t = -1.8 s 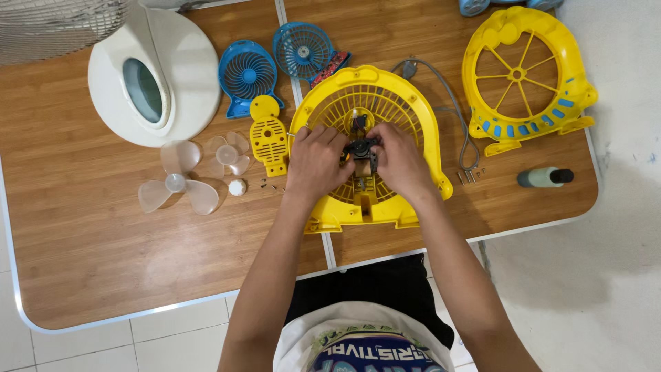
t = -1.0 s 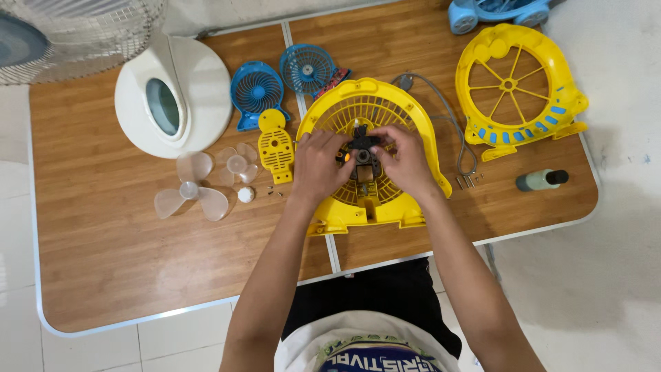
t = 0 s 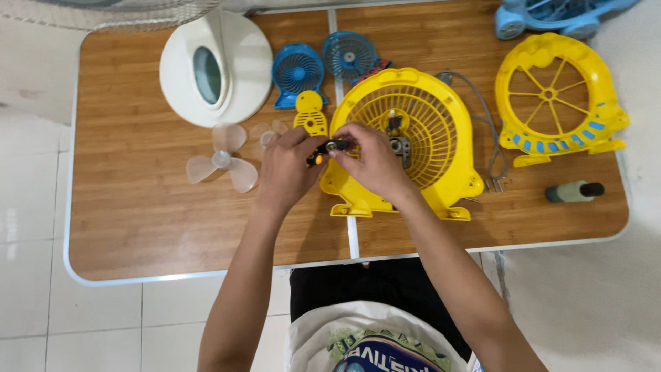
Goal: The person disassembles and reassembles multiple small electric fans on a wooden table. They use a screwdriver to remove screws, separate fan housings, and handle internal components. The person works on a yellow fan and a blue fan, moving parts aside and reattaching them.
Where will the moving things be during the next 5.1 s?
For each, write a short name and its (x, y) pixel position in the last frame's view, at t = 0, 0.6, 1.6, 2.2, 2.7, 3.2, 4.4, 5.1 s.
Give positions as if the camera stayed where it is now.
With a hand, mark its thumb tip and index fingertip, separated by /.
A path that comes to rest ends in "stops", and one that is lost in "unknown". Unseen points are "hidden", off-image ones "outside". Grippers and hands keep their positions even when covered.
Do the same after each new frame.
black and orange screwdriver: (317, 159) (280, 179) (365, 136) (357, 126) (378, 135) (376, 134) (350, 137) (281, 128)
black motor bearing bracket: (333, 147) (288, 173) (294, 167) stops
metal motor rotor with shaft: (397, 147) (397, 147) (399, 137) (396, 138) (398, 138) (407, 134) (385, 125) (327, 115)
left hand: (328, 159)/(325, 141) (278, 186)/(281, 167) (365, 138)/(365, 127) (375, 133)/(377, 130) (369, 132)/(380, 109) (367, 135)/(378, 110) (355, 126)/(356, 113) (289, 116)/(289, 107)
right hand: (331, 153)/(337, 141) (305, 171)/(299, 159) (400, 139)/(400, 126) (405, 132)/(403, 128) (416, 125)/(418, 121) (425, 114)/(427, 114) (389, 114)/(387, 110) (327, 100)/(325, 96)

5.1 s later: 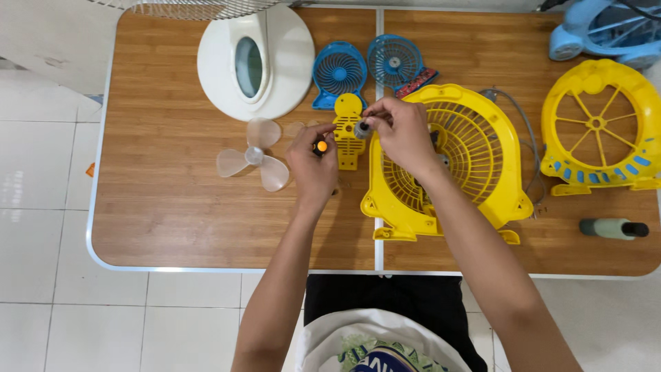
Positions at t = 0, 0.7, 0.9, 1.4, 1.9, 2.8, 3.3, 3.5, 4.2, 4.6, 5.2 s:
black and orange screwdriver: (320, 147) (318, 142) (318, 141) (316, 142) (316, 144) (317, 146) (318, 147) (319, 148) (328, 152) (315, 157) (315, 159)
metal motor rotor with shaft: (362, 129) (352, 123) (353, 122) (353, 122) (351, 128) stops
left hand: (330, 135)/(332, 125) (326, 131)/(327, 122) (325, 129)/(327, 121) (324, 131)/(326, 122) (324, 134)/(324, 125) (325, 136)/(325, 126) (327, 137)/(327, 128) (327, 139)/(327, 130) (331, 154)/(331, 137) (344, 157)/(333, 145) (343, 159)/(332, 146)
right hand: (370, 119)/(369, 115) (355, 117)/(352, 112) (355, 116)/(352, 112) (355, 115)/(353, 112) (355, 128)/(353, 125) (350, 129)/(351, 120) (349, 136)/(353, 121) stops

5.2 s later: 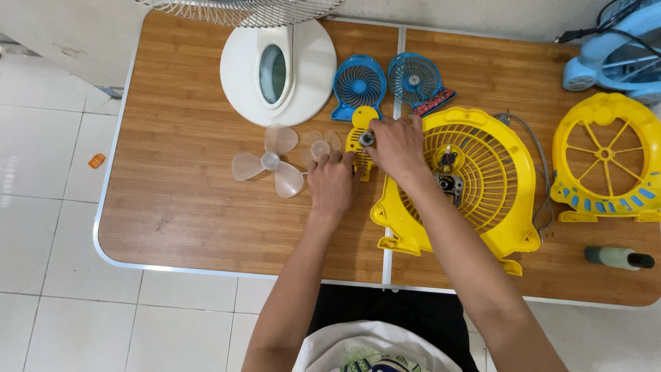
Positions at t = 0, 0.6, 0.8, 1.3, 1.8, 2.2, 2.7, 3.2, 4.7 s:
yellow fan housing with motor: (459, 184) (459, 184) (459, 184) (459, 184) (459, 184) (459, 185) (459, 184) (458, 183) (496, 170)
black and orange screwdriver: (333, 169) (332, 170) (333, 170) (335, 170) (383, 174) (399, 173) (408, 167) (410, 168) (458, 174)
left hand: (360, 172)/(351, 158) (361, 171)/(350, 160) (362, 171)/(351, 159) (357, 173)/(349, 160) (388, 175)/(388, 155) (431, 192)/(437, 183) (438, 190)/(439, 186) (438, 191)/(439, 186) (461, 178)/(465, 165)
right hand: (366, 151)/(374, 133) (365, 151)/(370, 133) (365, 151)/(370, 133) (380, 163)/(385, 134) (447, 172)/(452, 153) (467, 210)/(471, 177) (467, 209)/(469, 180) (467, 209)/(470, 173) (547, 193)/(558, 170)

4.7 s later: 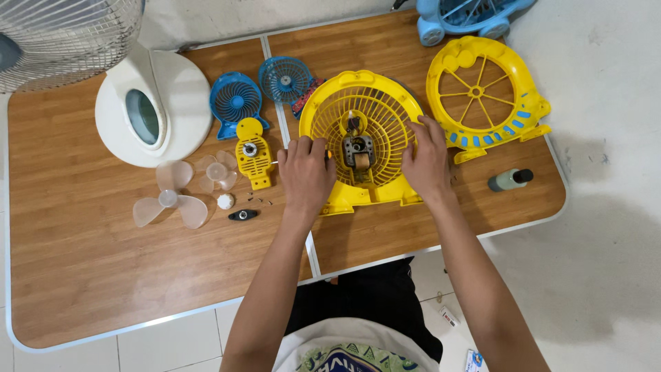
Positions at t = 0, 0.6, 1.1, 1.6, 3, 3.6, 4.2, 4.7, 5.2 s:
yellow fan housing with motor: (364, 141) (366, 133) (363, 124) (361, 95) (362, 42) (359, 41) (357, 54) stops
black and orange screwdriver: (322, 155) (323, 161) (327, 160) (325, 135) (321, 73) (285, 107) (245, 146) (233, 167) (222, 174)
left hand: (327, 158)/(323, 146) (347, 159)/(339, 151) (379, 191)/(368, 159) (374, 160)/(362, 130) (374, 101)/(361, 72) (372, 96)/(361, 59) (253, 148)/(244, 125) (264, 175)/(221, 138) (262, 162)/(218, 142)
right hand: (411, 145)/(409, 122) (422, 131)/(432, 115) (419, 123)/(424, 127) (418, 91)/(419, 78) (419, 35)/(418, 32) (395, 54)/(398, 26) (284, 131)/(275, 116) (273, 159)/(260, 137) (264, 135)/(253, 120)

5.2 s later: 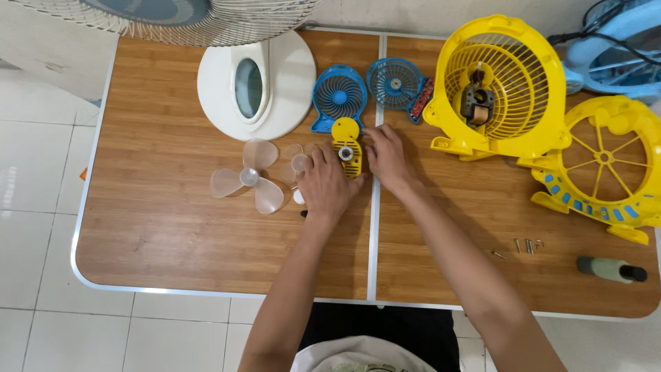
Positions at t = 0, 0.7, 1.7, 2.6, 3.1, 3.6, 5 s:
black and orange screwdriver: (320, 178) (319, 178) (333, 178) (308, 145) (336, 135) (335, 135) (353, 153)
small yellow slotted motor cover: (347, 151) (346, 150) (354, 147) (329, 117) stops
blue mini fan cover with spiral grille: (339, 98) (344, 107) (397, 154) (377, 138) (379, 146) stops
blue mini fan body with red battery: (397, 84) (397, 84) (397, 84) (397, 84) (393, 85) (398, 88) (366, 112)
left hand: (362, 178)/(328, 145) (363, 174)/(329, 148) (375, 176)/(340, 146) (350, 141)/(313, 109) (354, 136)/(324, 105) (348, 138)/(323, 110) (375, 152)/(361, 128)
right hand: (369, 147)/(364, 129) (374, 143)/(372, 139) (393, 197)/(400, 167) (368, 167)/(370, 148) (374, 107)/(377, 97) (374, 101)/(376, 96) (365, 122)/(370, 120)

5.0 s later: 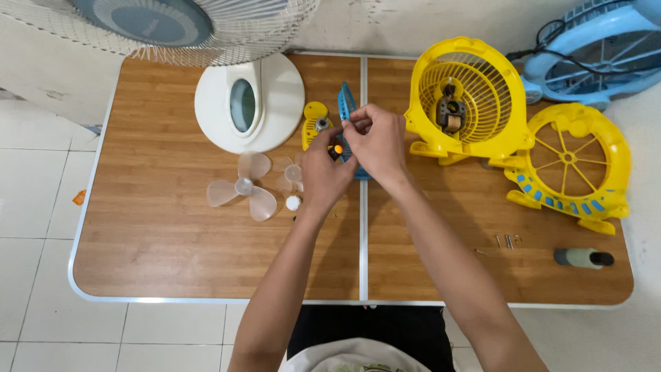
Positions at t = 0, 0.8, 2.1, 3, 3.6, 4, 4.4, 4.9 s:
black and orange screwdriver: (337, 150) (364, 190) (372, 200) (370, 199) (366, 209) stops
blue mini fan body with red battery: (348, 114) (402, 203) (403, 201) stops
left hand: (356, 148)/(343, 128) (380, 194)/(373, 183) (377, 207)/(376, 189) (372, 209)/(371, 193) (351, 202)/(351, 181) (300, 176)/(293, 154) (300, 179)/(292, 161) (294, 180)/(288, 157)
right hand: (346, 122)/(351, 120) (436, 201)/(439, 190) (427, 208)/(431, 194) (426, 205)/(434, 190) (372, 195)/(370, 182) (329, 180)/(329, 170) (312, 174)/(313, 166) (310, 171)/(310, 170)

